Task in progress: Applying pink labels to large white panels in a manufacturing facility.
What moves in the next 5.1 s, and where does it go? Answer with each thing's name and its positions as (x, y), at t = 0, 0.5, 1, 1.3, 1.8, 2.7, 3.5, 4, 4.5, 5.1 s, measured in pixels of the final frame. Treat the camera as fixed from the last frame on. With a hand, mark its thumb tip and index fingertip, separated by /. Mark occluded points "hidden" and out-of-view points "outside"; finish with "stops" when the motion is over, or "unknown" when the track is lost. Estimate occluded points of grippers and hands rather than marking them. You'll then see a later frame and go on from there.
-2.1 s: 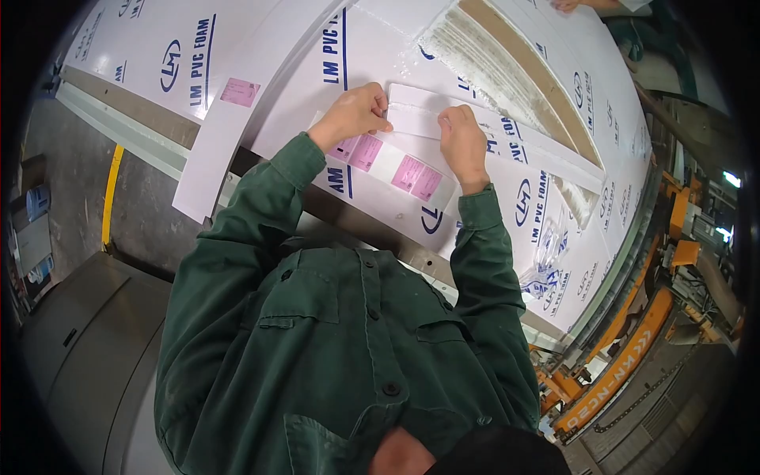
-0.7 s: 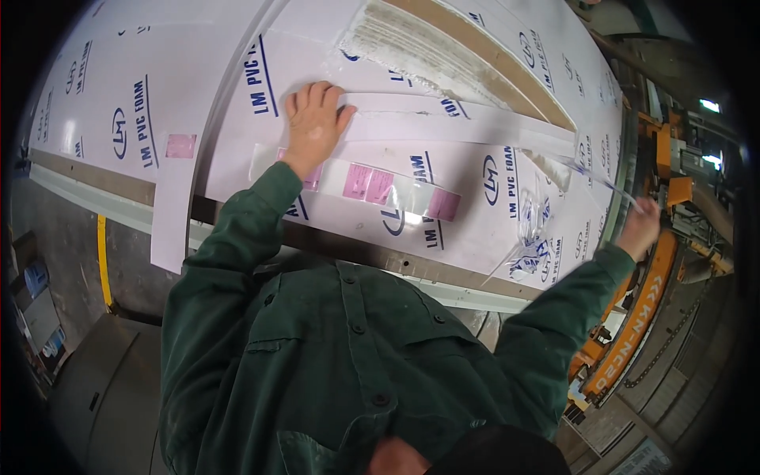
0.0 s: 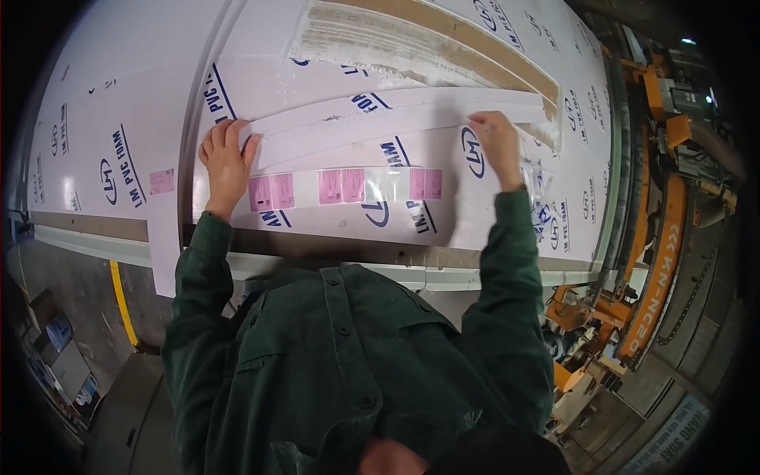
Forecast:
clear protective film with blue lettering: (370, 102) (370, 102) (370, 102) (370, 102) (370, 102) (370, 102) (370, 102) (370, 102) (371, 122) (377, 124)
left hand: (255, 138)/(245, 123) (257, 139)/(246, 123) (256, 139)/(245, 123) (257, 139)/(245, 122) (256, 139)/(245, 123) (235, 148)/(228, 129) (236, 146)/(229, 130) (284, 124)/(282, 115) (329, 124)/(332, 119) (328, 115)/(328, 111)
right hand: (478, 125)/(479, 118) (441, 110)/(442, 108) (460, 107)/(461, 105) (451, 110)/(453, 108) (503, 102)/(499, 105) (357, 106)/(357, 103) (343, 108)/(354, 93) (418, 103)/(422, 92) (353, 118)/(351, 108) (345, 115)/(347, 110)

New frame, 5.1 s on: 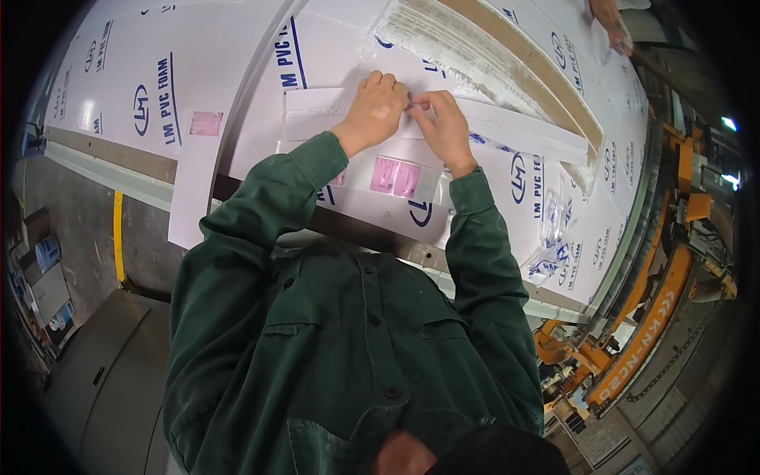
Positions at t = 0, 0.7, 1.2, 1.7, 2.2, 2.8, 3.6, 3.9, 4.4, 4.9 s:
clear protective film with blue lettering: (479, 139) (477, 135) (476, 130) (473, 127) (469, 126) (467, 126) (440, 104) (438, 102) (439, 103) (501, 103)
left hand: (397, 103)/(398, 99) (397, 104)/(397, 99) (394, 103)/(396, 97) (383, 100)/(383, 95) (375, 93)/(371, 87) (365, 96)/(358, 88) (348, 95)/(345, 84) (344, 79)/(341, 74) (354, 69)/(351, 64) (392, 83)/(383, 60)
right hand: (416, 109)/(419, 105) (410, 107)/(415, 103) (411, 103)/(415, 96) (405, 99)/(411, 95) (407, 98)/(413, 92) (407, 95)/(414, 91) (367, 87)/(371, 82) (369, 83)/(376, 80) (365, 81)/(369, 79) (558, 98)/(557, 112)

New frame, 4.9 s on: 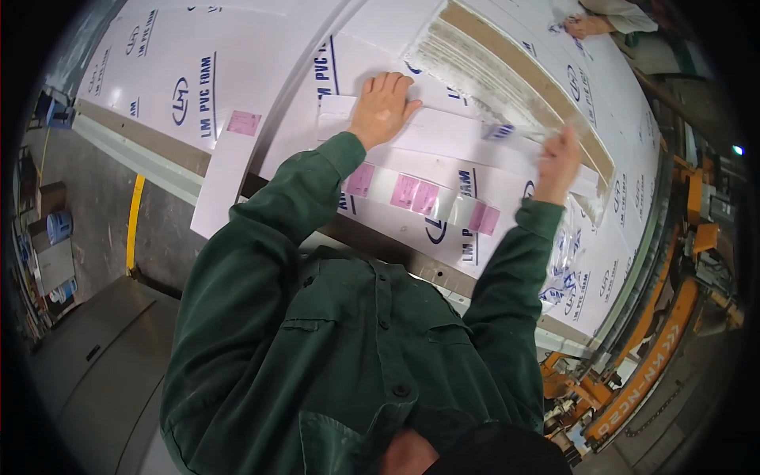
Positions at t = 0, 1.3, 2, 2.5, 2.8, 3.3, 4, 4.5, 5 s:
clear protective film with blue lettering: (517, 132) (654, 304) (576, 196) (581, 201) (576, 189) (578, 192) (583, 188) (590, 204) (584, 219)
left hand: (418, 107)/(412, 85) (507, 163)/(514, 132) stops
right hand: (569, 127)/(568, 141) (648, 244)/(647, 237) (540, 150)/(544, 151) (545, 152)/(547, 150) (540, 154)/(545, 148) (543, 150)/(544, 142) (573, 145)/(568, 147) (560, 149)/(562, 153) (545, 155)/(551, 160)

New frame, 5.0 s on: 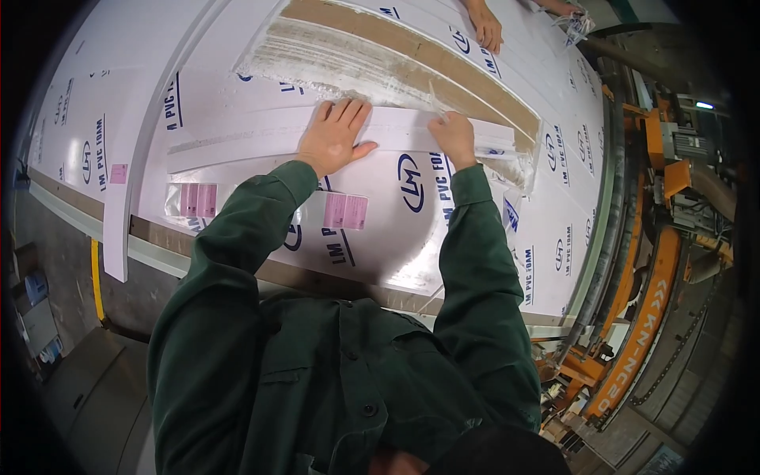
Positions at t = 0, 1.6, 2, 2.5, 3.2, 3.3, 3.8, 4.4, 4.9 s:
pair of long white foam strips: (360, 128) (360, 128) (360, 128) (360, 128) (360, 128) (360, 128) (344, 123) (275, 85) (136, 138)
clear protective film with blue lettering: (501, 184) (499, 194) (491, 219) (482, 217) (514, 211) (521, 212) (554, 239) (510, 238) (513, 259)
right hand: (431, 121)/(443, 126) (436, 150)/(446, 141) (525, 171)/(527, 176) (511, 146)/(517, 147) (521, 169)/(520, 167) (532, 179)/(531, 178) (583, 252)/(583, 251) (516, 269)/(521, 278) (487, 269)/(498, 269)

